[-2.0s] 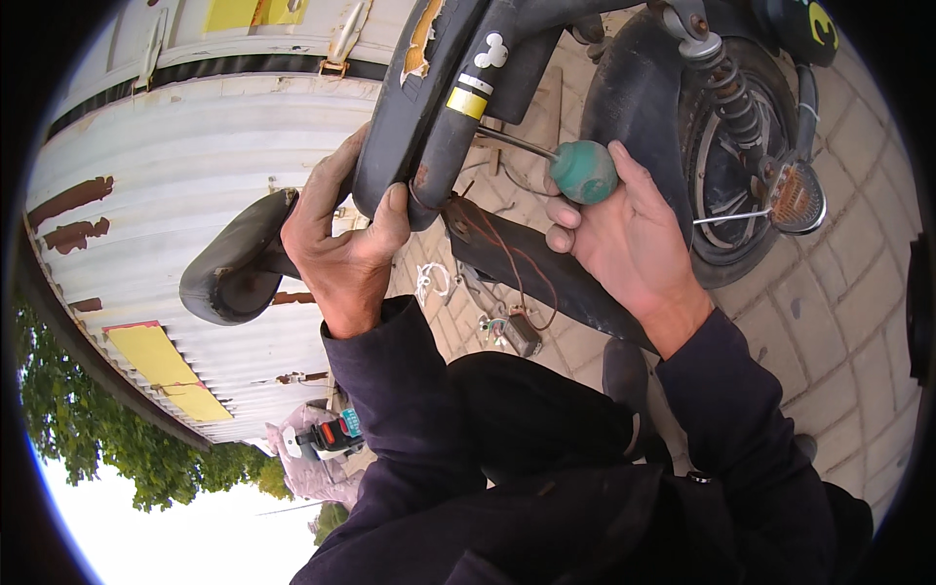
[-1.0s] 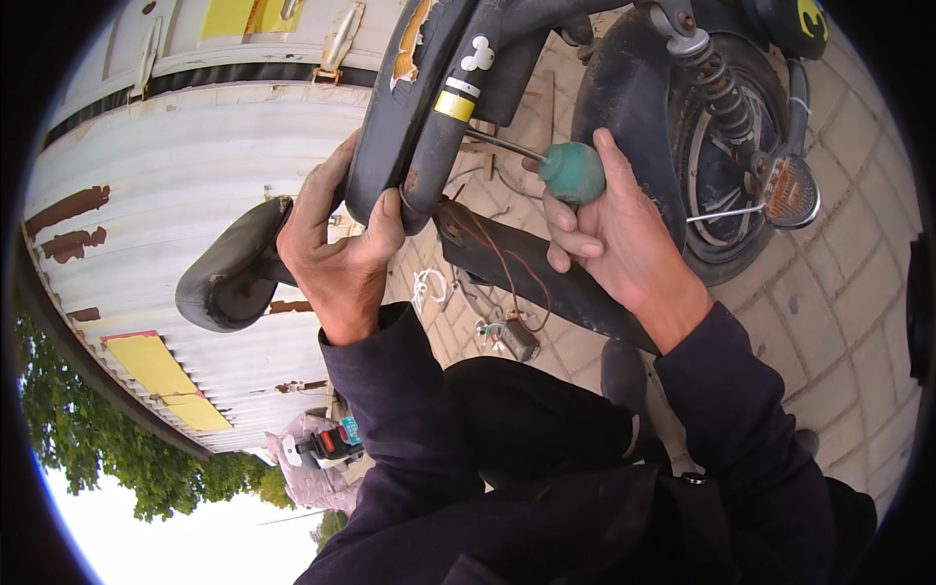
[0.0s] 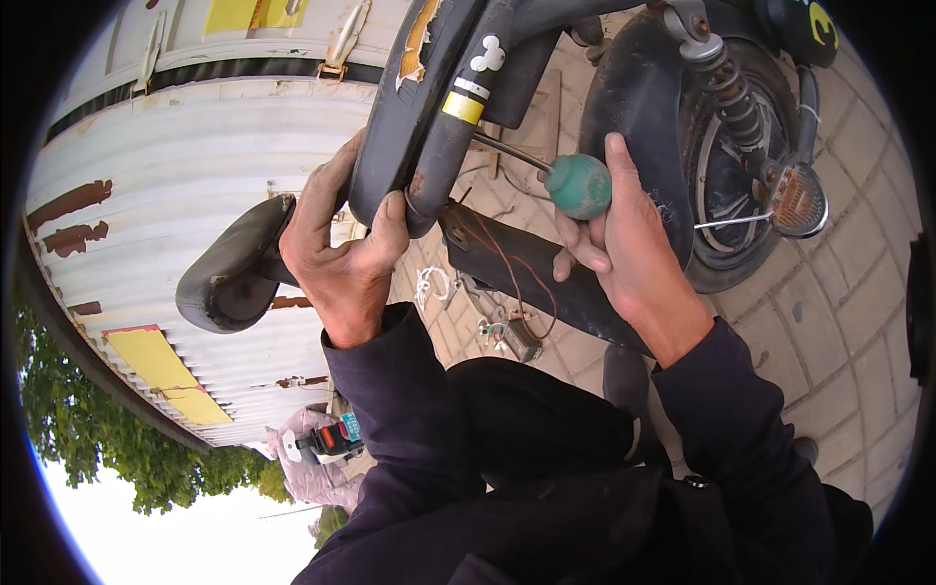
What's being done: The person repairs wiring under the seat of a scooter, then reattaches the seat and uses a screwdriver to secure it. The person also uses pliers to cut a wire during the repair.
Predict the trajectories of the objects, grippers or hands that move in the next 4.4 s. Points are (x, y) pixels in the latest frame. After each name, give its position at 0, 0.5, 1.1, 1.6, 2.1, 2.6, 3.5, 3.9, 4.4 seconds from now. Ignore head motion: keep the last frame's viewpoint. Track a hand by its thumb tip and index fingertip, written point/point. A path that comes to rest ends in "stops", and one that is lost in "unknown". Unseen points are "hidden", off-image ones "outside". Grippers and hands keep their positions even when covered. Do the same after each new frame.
left hand: (395, 199)/(355, 137) (343, 192)/(323, 153) (356, 197)/(333, 149) (359, 198)/(340, 147) (358, 196)/(339, 149) (369, 196)/(345, 145) (397, 193)/(351, 139) (389, 182)/(339, 137) (405, 183)/(343, 123)
right hand: (611, 144)/(552, 187) (600, 139)/(552, 198) (606, 131)/(543, 181) (608, 133)/(549, 187) (600, 138)/(544, 181) (603, 143)/(547, 178) (614, 139)/(551, 192) (612, 139)/(560, 194) (622, 141)/(546, 159)

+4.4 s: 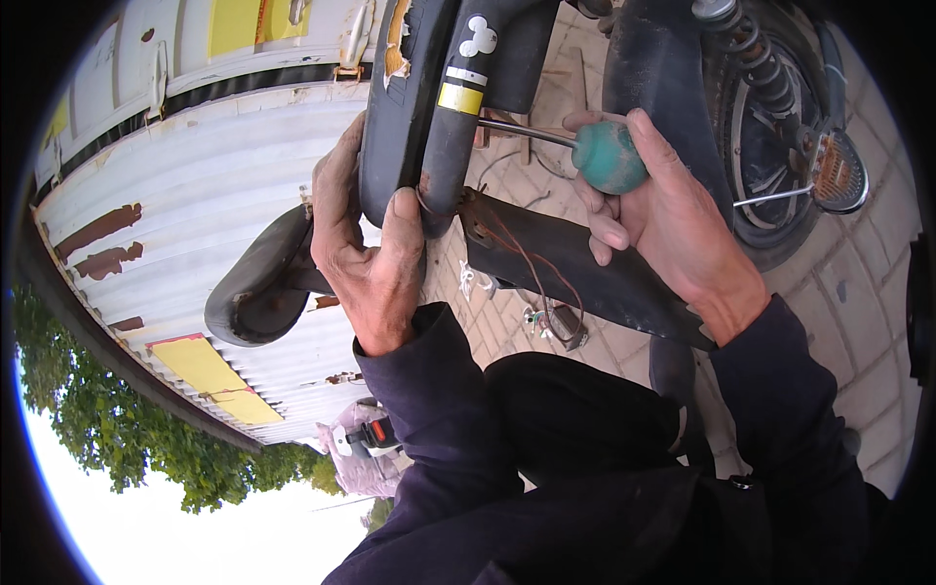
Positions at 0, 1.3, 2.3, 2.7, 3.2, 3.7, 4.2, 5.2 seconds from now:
screwdriver with round green handle: (595, 152) (596, 162) (587, 163) (584, 166) (602, 160) (592, 168) (595, 165) (588, 174)
left hand: (416, 184)/(349, 129) (427, 200)/(371, 134) (473, 144)/(379, 113) (465, 146)/(380, 114) (477, 153)/(373, 112) stops
right hand: (644, 115)/(566, 142) (630, 111)/(569, 167) (630, 104)/(576, 176) (621, 114)/(562, 186) (642, 102)/(588, 173) (629, 114)/(572, 177) (627, 113)/(587, 177) (623, 121)/(572, 180)

